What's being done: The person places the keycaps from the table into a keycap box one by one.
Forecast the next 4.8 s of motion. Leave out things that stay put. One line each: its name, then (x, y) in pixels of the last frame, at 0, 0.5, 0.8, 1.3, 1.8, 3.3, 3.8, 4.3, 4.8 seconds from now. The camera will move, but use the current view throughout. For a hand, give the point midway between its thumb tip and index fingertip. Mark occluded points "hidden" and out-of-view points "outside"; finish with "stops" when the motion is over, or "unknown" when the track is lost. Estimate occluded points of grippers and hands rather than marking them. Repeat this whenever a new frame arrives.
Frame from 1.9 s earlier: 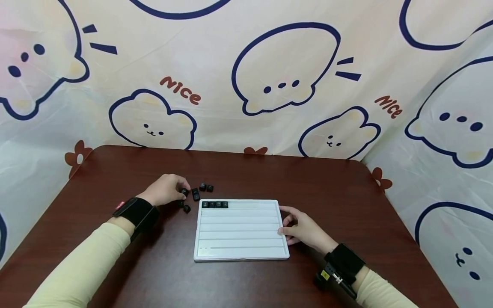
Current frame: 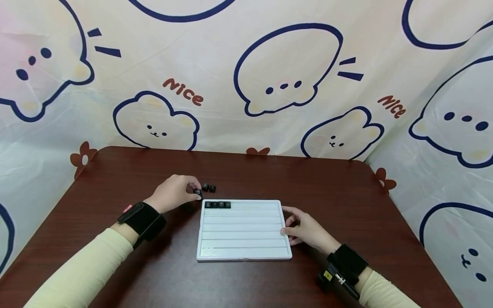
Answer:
small black keycap: (197, 192) (206, 193) (215, 194) (231, 197) (235, 202) stops
left hand: (208, 195) (218, 197) (226, 197) (242, 201) (246, 206) stops

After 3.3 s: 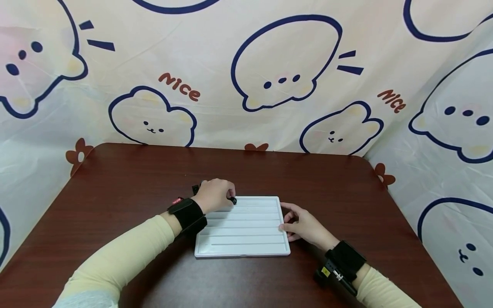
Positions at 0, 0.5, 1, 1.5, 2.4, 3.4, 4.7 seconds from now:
left hand: (242, 203) (245, 202) (248, 203) (245, 202) (243, 201) (242, 199) (195, 195)

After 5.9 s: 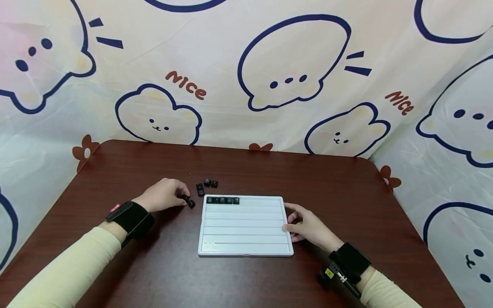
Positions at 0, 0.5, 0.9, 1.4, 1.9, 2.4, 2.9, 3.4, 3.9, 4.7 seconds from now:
small black keycap: (186, 198) (183, 195) (186, 188) (204, 182) (232, 189) (246, 197) (245, 200) stops
left hand: (196, 200) (193, 196) (196, 190) (214, 184) (244, 192) (255, 200) (253, 203) (253, 203) (253, 202) (241, 182)

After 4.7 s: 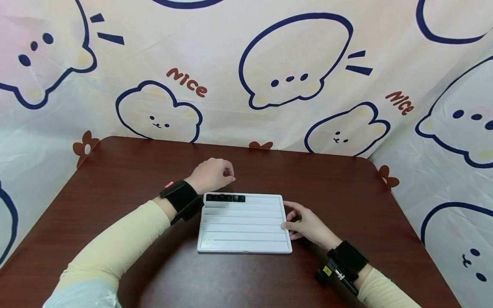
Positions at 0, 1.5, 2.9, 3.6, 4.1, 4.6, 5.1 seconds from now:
small black keycap: hidden (191, 200) (189, 198) (188, 192) (202, 185) (235, 185) (250, 192)
left hand: (241, 180) (203, 202) (199, 201) (199, 193) (217, 188) (247, 188) (261, 196)

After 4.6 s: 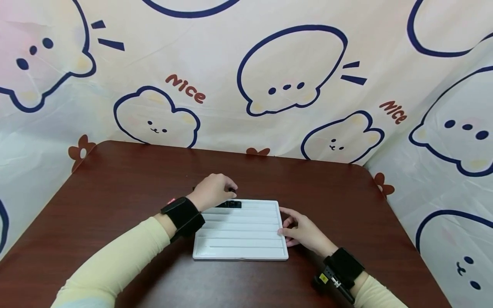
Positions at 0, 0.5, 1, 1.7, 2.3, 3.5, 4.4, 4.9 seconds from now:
small black keycap: (232, 191) (247, 198) (251, 202) (250, 203) (247, 204) (246, 204) stops
left hand: (244, 193) (258, 201) (261, 205) (259, 206) (256, 206) (254, 206) (208, 210) (207, 218)

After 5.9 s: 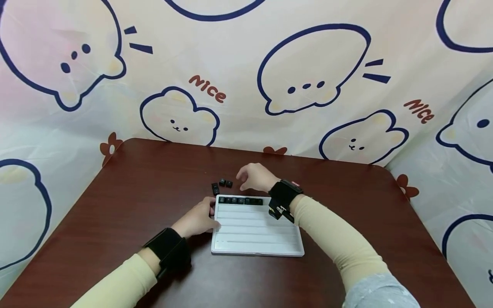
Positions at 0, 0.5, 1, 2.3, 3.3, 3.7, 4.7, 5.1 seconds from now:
small black keycap: (229, 184) (228, 184) (228, 184) (265, 192) (266, 200) stops
right hand: (247, 184) (236, 185) (237, 185) (272, 195) (274, 203) (274, 204) (274, 203) (276, 200)

